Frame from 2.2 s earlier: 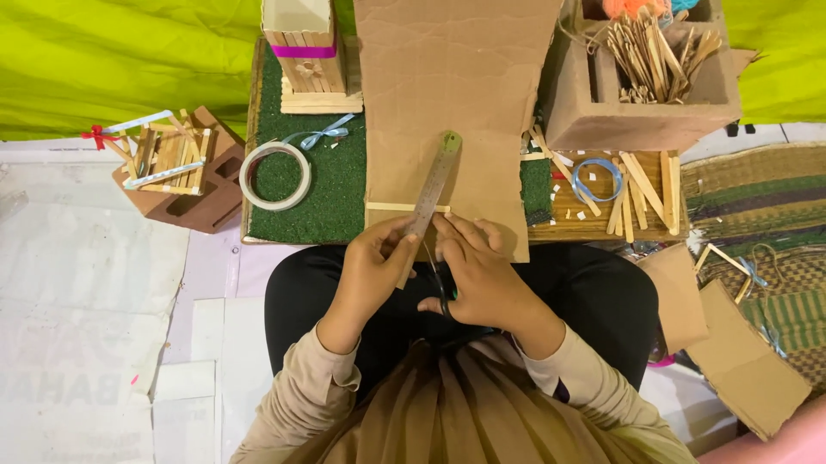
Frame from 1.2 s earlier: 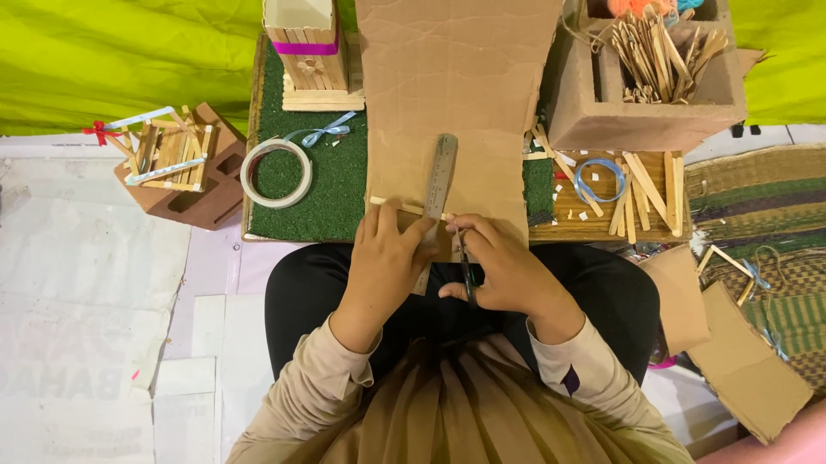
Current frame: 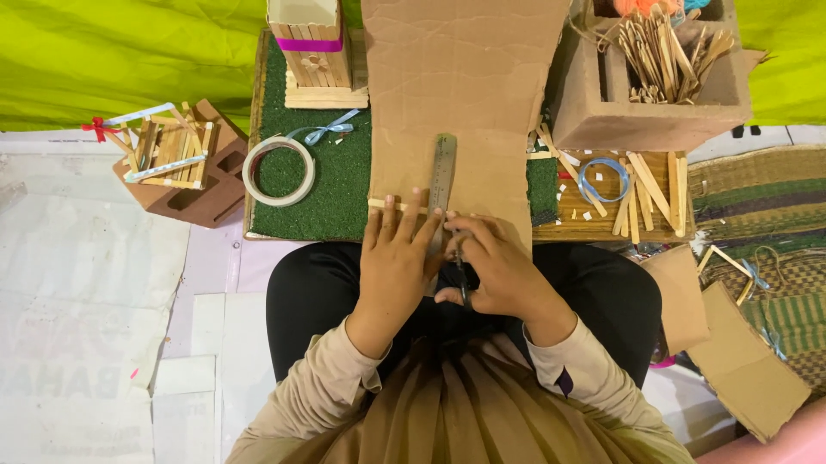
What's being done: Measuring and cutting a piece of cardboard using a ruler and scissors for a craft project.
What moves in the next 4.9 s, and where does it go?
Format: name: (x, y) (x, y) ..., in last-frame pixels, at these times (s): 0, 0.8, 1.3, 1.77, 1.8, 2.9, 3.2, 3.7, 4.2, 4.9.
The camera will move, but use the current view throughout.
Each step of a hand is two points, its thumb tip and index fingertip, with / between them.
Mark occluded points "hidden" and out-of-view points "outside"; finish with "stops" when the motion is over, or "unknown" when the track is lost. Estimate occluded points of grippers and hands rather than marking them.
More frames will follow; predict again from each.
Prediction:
green-handled scissors: (461, 271) (471, 254) (475, 251) (506, 231) (505, 231) (485, 239) (476, 241) (469, 244) (464, 247) (479, 321)
wooden popsicle stick: (407, 208) (392, 209) stops
right hand: (433, 299)/(459, 249) (436, 281)/(463, 237) (441, 273)/(467, 232) (479, 240)/(490, 206) (477, 241)/(489, 205) (464, 253)/(491, 188) (458, 251)/(474, 200) (447, 247)/(465, 211) (443, 250)/(466, 215) (462, 336)/(473, 289)

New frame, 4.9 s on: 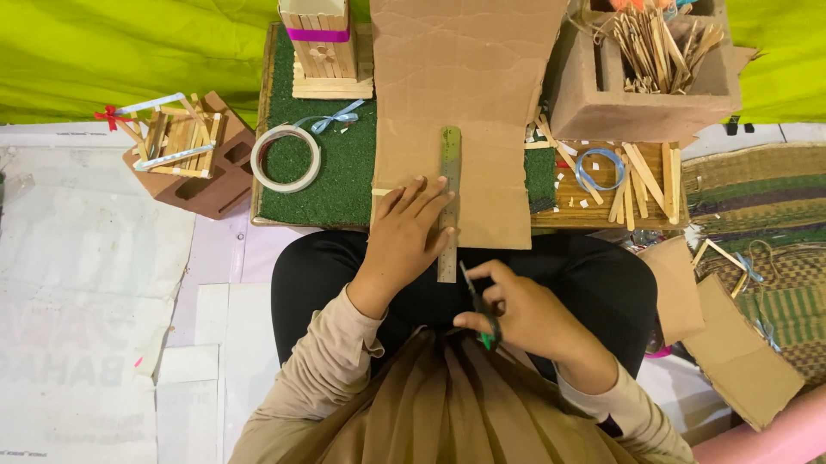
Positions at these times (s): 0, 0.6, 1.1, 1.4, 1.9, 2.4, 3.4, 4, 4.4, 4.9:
metal ruler: (449, 205) (443, 198) (436, 200) (499, 208) (631, 192) (655, 178) (586, 181) (582, 171) stops
green-handled scissors: (480, 307) (443, 294) (459, 283) (554, 274) (686, 273) (701, 268) (624, 211) (626, 204) (536, 272) (453, 360)
large cardboard sheet: (458, 107) (458, 107) (458, 107) (458, 107) (470, 116) (449, 100) (446, 82) (446, 82) (436, 83) (435, 84)
wooden popsicle stick: (390, 192) (406, 193) (379, 158) (387, 148) (377, 157) hidden hidden hidden hidden hidden
left hand: (454, 230)/(449, 193) (409, 210)/(430, 181) (394, 182)/(387, 165) (421, 170)/(381, 140) (407, 144)/(381, 128) (364, 136)/(350, 119) (333, 114)/(318, 94) (346, 118)/(331, 94) stops
right hand: (463, 320)/(473, 275) (409, 295)/(433, 275) (448, 265)/(464, 267) (531, 250)/(563, 264) (689, 256)/(728, 267) (715, 250)/(736, 266) (583, 205)/(659, 173) (574, 210)/(681, 165) (542, 270)/(563, 229) (475, 364)/(433, 340)

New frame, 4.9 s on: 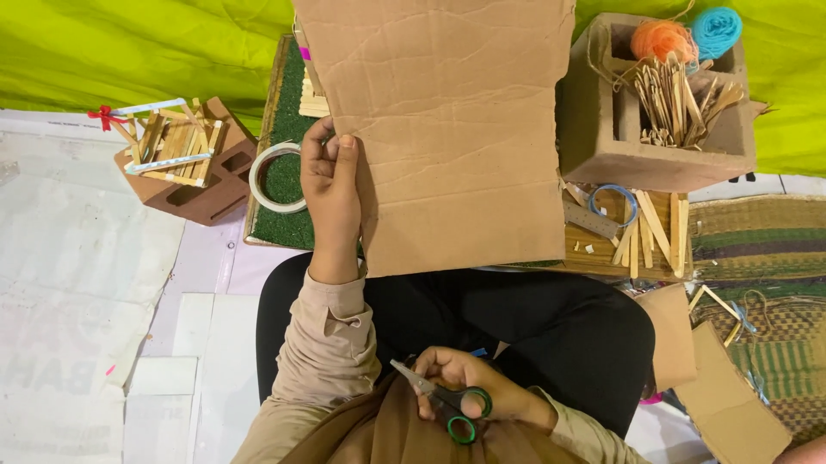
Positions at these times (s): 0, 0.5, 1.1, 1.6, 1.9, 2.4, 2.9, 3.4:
green-handled scissors: (443, 398) (464, 342) (470, 320) (484, 312) (485, 311) (482, 311) (482, 308) (482, 304)
large cardboard sheet: (448, 111) (449, 109) (451, 110) (472, 117) stops
left hand: (350, 141)/(340, 118) (351, 141)/(342, 117) (352, 142)/(341, 120) (361, 145)/(353, 125) stops
right hand: (466, 408)/(423, 373) (452, 384)/(438, 330) (450, 343)/(462, 303) (457, 320)/(471, 286) (458, 321)/(472, 284) (456, 325)/(468, 287) (457, 320)/(470, 284) (460, 318)/(473, 293)

